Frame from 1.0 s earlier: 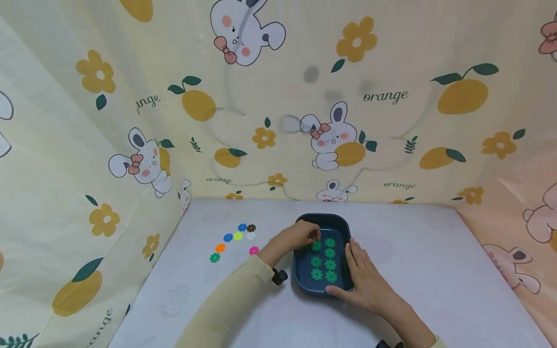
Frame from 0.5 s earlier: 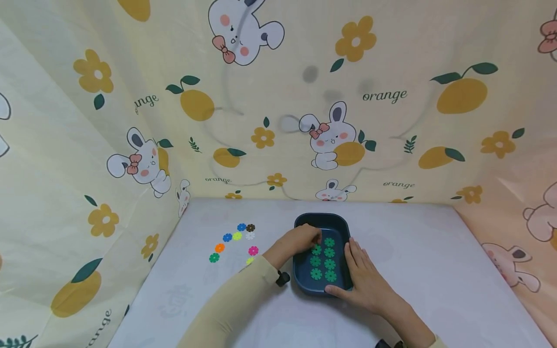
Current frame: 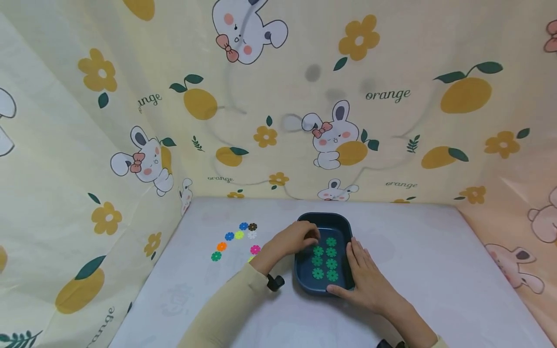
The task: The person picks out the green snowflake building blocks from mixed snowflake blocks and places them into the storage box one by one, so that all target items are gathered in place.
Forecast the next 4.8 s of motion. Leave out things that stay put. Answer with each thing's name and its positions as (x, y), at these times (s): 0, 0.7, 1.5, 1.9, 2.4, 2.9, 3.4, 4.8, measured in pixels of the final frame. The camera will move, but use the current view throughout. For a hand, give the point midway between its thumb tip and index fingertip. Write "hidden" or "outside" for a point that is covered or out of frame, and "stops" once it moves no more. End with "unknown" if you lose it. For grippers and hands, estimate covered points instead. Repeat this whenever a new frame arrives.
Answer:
green snowflake block: (217, 256) (217, 256) (217, 256) (217, 255) (217, 255) (218, 257) (242, 248) (317, 232)
left hand: (323, 240) (275, 234) (227, 249) (222, 253) (223, 256) (224, 255) (247, 246) (324, 229)

